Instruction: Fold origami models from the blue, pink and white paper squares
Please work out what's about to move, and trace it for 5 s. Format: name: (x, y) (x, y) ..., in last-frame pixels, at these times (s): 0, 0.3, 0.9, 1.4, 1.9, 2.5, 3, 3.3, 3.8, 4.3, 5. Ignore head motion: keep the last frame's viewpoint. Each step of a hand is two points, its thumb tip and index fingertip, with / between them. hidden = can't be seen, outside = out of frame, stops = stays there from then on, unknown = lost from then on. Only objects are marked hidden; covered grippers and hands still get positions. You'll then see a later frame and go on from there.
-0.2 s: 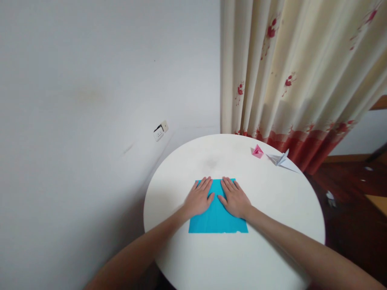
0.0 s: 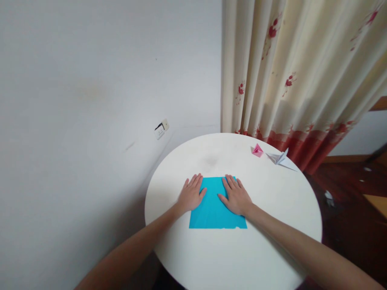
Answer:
blue paper square: (216, 203) (217, 202) (218, 199) (216, 194) (215, 193) (215, 191) (207, 191) (189, 188) (170, 166) (184, 175) (176, 165)
left hand: (205, 189)/(204, 177) (199, 184)/(193, 174) (204, 186)/(197, 170) (198, 171)/(198, 181) (200, 176)/(201, 172) (200, 181)/(196, 165) (195, 179)/(193, 165) (175, 178)/(178, 165) (197, 171)/(202, 164) (194, 174)/(196, 166) (189, 161)/(185, 155)
right hand: (219, 195)/(223, 178) (223, 194)/(228, 178) (234, 185)/(240, 171) (235, 174)/(235, 181) (231, 176)/(228, 173) (231, 176)/(231, 168) (227, 177)/(226, 171) (224, 182)/(222, 177) (224, 185)/(220, 184) (224, 187)/(219, 186) (224, 187)/(219, 186)

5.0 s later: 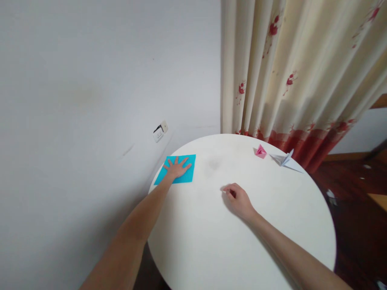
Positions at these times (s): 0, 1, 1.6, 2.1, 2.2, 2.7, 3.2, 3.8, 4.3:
pink origami paper: (260, 152) (256, 152) (221, 172) (226, 181) (226, 181) (223, 177) (222, 178) (219, 180) (220, 184)
left hand: (190, 164)/(185, 158) (229, 184)/(233, 187) (216, 173)/(213, 169) (224, 180)/(226, 176) (223, 180)/(226, 179) (214, 172)/(214, 174) (215, 173)/(214, 176) (222, 178)/(220, 176) (220, 180)/(220, 178)
right hand: (228, 192)/(223, 191) (259, 157)/(256, 156) (225, 184)/(222, 185) (230, 178)/(226, 181) (231, 180)/(228, 185) (230, 180)/(227, 186) (226, 183)/(225, 184) (229, 186)/(222, 184) (235, 179)/(230, 173)

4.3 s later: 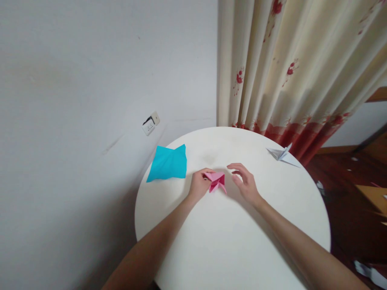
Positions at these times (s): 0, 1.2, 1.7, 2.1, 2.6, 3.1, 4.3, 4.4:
pink origami paper: (216, 180) (223, 182) (225, 180) (226, 170) (227, 173) (229, 172) (216, 174) (217, 175)
left hand: (216, 177)/(217, 174) (218, 179)/(223, 179) (219, 181)/(227, 179) (217, 178)/(219, 167) (212, 178)/(222, 176) (210, 172)/(215, 170) (209, 171)/(208, 183) (210, 172)/(210, 183)
right hand: (232, 176)/(227, 170) (227, 175)/(223, 182) (227, 175)/(225, 185) (235, 171)/(229, 166) (236, 173)/(231, 163) (234, 170)/(233, 178) (217, 184)/(217, 181) (218, 182)/(219, 181)

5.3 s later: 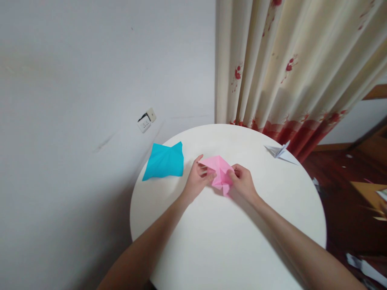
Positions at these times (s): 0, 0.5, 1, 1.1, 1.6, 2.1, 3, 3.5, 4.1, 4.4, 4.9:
pink origami paper: (220, 172) (218, 169) (201, 157) (199, 156) (201, 162) (211, 162) (213, 162) (216, 164) (219, 163) (222, 160) (214, 162)
left hand: (216, 173)/(205, 156) (209, 167)/(210, 166) (205, 164)/(200, 157) (204, 164)/(198, 157) (216, 173)/(209, 169) (215, 174)/(211, 164) (203, 164)/(204, 154) (209, 169)/(208, 156) (203, 163)/(202, 153) (208, 166)/(204, 152) (205, 167)/(200, 159)
right hand: (229, 171)/(229, 175) (232, 166)/(231, 170) (231, 166)/(229, 169) (222, 172)/(223, 169) (219, 175)/(218, 182) (227, 176)/(228, 182) (229, 166)/(218, 172) (222, 179)/(219, 174) (234, 169)/(232, 174) (242, 162)/(241, 167) (227, 169)/(220, 167)

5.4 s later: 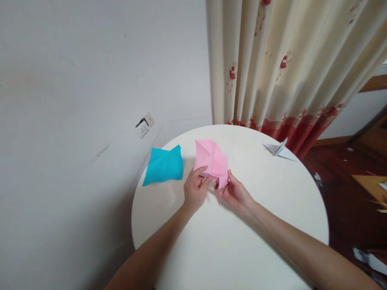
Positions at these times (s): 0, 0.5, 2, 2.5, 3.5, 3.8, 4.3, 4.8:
pink origami paper: (212, 163) (208, 163) (224, 169) (222, 167) (227, 181) (230, 180) (234, 169) (234, 180)
left hand: (210, 179)/(204, 168) (208, 178)/(202, 166) (210, 171)/(200, 159) (212, 175)/(209, 160) (207, 175)/(221, 175) (215, 191)/(219, 176) (214, 181)/(217, 175) (207, 169)/(215, 170)
right hand: (226, 170)/(220, 169) (225, 174)/(225, 171) (227, 172)/(226, 168) (236, 165)/(238, 158) (234, 166)/(232, 165) (236, 164)/(234, 164) (257, 153)/(257, 154) (246, 157)/(254, 168)

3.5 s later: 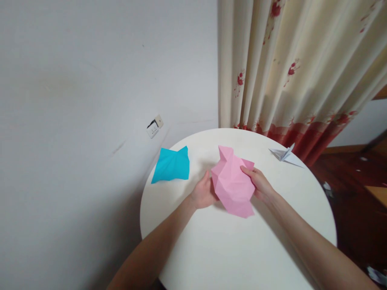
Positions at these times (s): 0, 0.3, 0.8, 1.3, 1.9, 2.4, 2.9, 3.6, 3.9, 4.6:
pink origami paper: (233, 182) (237, 181) (243, 172) (243, 184) (225, 182) (168, 163) (161, 163) (166, 168) (167, 166) (170, 167)
left hand: (214, 174)/(227, 176) (221, 190)/(225, 177) (220, 181)/(223, 176) (213, 169)/(221, 171) (209, 173)/(211, 168) (164, 163)/(161, 153) (174, 164)/(176, 156) (164, 162)/(163, 156) (169, 165)/(170, 158) (181, 162)/(181, 155)
right hand: (240, 168)/(238, 167) (242, 166)/(240, 166) (263, 156)/(263, 157) (252, 160)/(259, 171) (245, 163)/(245, 169) (191, 155)/(191, 155) (182, 161)/(188, 151) (175, 161)/(183, 152) (179, 160)/(186, 151) (182, 160)/(188, 151)

